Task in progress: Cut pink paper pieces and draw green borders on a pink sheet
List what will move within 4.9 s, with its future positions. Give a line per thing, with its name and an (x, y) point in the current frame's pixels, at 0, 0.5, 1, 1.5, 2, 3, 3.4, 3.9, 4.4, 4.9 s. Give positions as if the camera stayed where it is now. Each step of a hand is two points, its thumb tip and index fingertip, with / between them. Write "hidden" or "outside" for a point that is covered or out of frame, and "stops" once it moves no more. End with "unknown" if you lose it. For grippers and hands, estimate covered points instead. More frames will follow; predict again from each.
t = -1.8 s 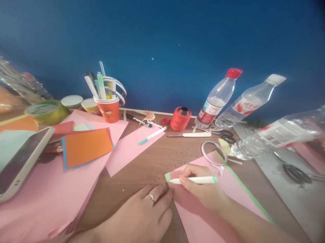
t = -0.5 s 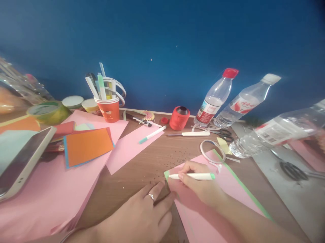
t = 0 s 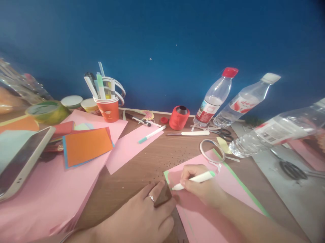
white marker with green tip: (194, 181) (193, 181) (194, 180) (193, 175) (193, 175) (194, 175) (195, 178) (198, 175) (195, 178) (196, 178)
left hand: (166, 225)/(168, 214) (163, 229)/(163, 224) (163, 229)/(164, 224) (162, 226)/(163, 221) (162, 230)/(163, 223) (164, 234)/(162, 234) (167, 233)/(162, 232) (160, 220)/(159, 216) (162, 219)/(166, 211) (162, 221)/(167, 217)
right hand: (181, 181)/(187, 187) (181, 179)/(187, 185) (181, 177)/(187, 184) (180, 175)/(187, 182) (182, 174)/(188, 181) (183, 175)/(189, 182) (182, 178)/(188, 184) (186, 172)/(192, 181) (182, 173)/(188, 181) (183, 175)/(190, 184)

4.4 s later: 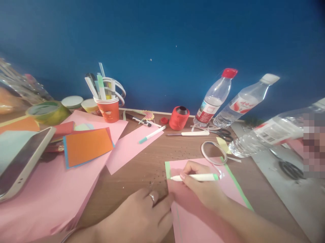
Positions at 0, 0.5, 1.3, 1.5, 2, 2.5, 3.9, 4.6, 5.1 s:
white marker with green tip: (195, 178) (196, 178) (196, 181) (196, 179) (198, 183) (198, 180) (195, 177) (195, 184) (195, 183)
left hand: (163, 219)/(166, 211) (162, 221)/(167, 217) (164, 234)/(162, 237) (163, 233)/(162, 237) (162, 237)/(161, 240) stops
right hand: (182, 173)/(188, 181) (183, 175)/(190, 184) (183, 178)/(191, 187) (184, 175)/(191, 184) (185, 181)/(191, 188) (184, 178)/(191, 186) (183, 175)/(187, 183) (181, 182)/(188, 189) (181, 181)/(188, 189)

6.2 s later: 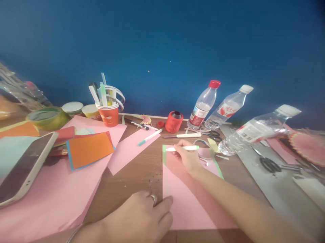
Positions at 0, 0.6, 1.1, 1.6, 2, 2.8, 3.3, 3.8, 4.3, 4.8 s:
white marker with green tip: (182, 148) (184, 161) (185, 162) (185, 162) (184, 161) (184, 165) stops
left hand: (160, 225)/(160, 219) (157, 220)/(159, 219) (151, 208)/(156, 199) (150, 208)/(158, 199) (150, 208)/(158, 198) (154, 214)/(159, 213) stops
right hand: (174, 146)/(178, 153) (175, 158)/(179, 166) (176, 161)/(181, 168) (176, 160)/(181, 168) (175, 158)/(178, 165) (174, 164)/(180, 170) stops

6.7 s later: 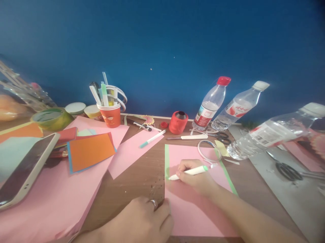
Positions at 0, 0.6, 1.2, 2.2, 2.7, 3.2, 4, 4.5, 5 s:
white marker with green tip: (188, 173) (186, 174) (185, 185) (185, 177) (185, 184) (186, 172) (185, 173) (185, 179) (184, 173)
left hand: (157, 225)/(164, 222) (150, 215)/(156, 209) (157, 233)/(163, 230) unknown
right hand: (178, 174)/(185, 179) (175, 176)/(172, 176) (173, 186)/(178, 192) (173, 174)/(179, 180) (174, 184)/(181, 189) (175, 168)/(178, 175) (174, 169)/(177, 176) (173, 179)/(178, 185) (173, 170)/(176, 176)

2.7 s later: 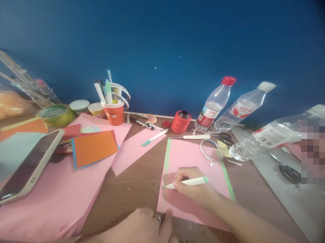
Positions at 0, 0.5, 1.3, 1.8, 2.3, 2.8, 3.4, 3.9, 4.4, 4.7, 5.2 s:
white marker with green tip: (187, 183) (189, 171) (188, 172) (187, 178) (186, 172) (187, 172) (185, 181) (185, 171) (184, 181) (186, 179) (186, 173)
left hand: (159, 237)/(166, 233) (159, 239)/(168, 233) (159, 240)/(168, 234) (161, 242)/(169, 235) outside/(168, 236) (161, 241)/(171, 234) (161, 242)/(170, 234) (161, 242)/(170, 233) outside/(171, 235) (162, 241)/(170, 233) outside/(171, 235)
right hand: (176, 183)/(183, 188) (177, 166)/(180, 174) (177, 167)/(180, 174) (175, 177)/(180, 184) (175, 169)/(178, 175) (176, 170)/(179, 177) (173, 182)/(180, 186) (174, 169)/(177, 175) (172, 183)/(178, 187) (173, 178)/(177, 184) (175, 171)/(177, 176)

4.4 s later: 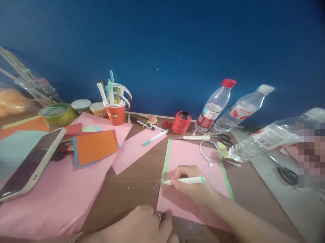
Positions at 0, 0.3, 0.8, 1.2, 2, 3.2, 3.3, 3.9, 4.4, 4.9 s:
white marker with green tip: (184, 181) (186, 178) (186, 173) (190, 180) (181, 200) (182, 201) (182, 202) (186, 193) (187, 188) (186, 190)
left hand: (162, 242)/(170, 234) (161, 240)/(169, 232) outside/(170, 234) (155, 235)/(159, 236) (157, 230)/(164, 219) (157, 231)/(162, 225) (156, 229)/(161, 223) (157, 233)/(163, 226) (157, 236)/(163, 229) (157, 233)/(164, 227)
right hand: (172, 182)/(178, 187) (173, 178)/(177, 184) (175, 171)/(177, 176) (176, 178)/(179, 184) (168, 202)/(170, 207) (168, 200)/(170, 208) (169, 200)/(170, 207) (175, 189)/(172, 196) (175, 183)/(173, 188) (174, 187)/(172, 192)

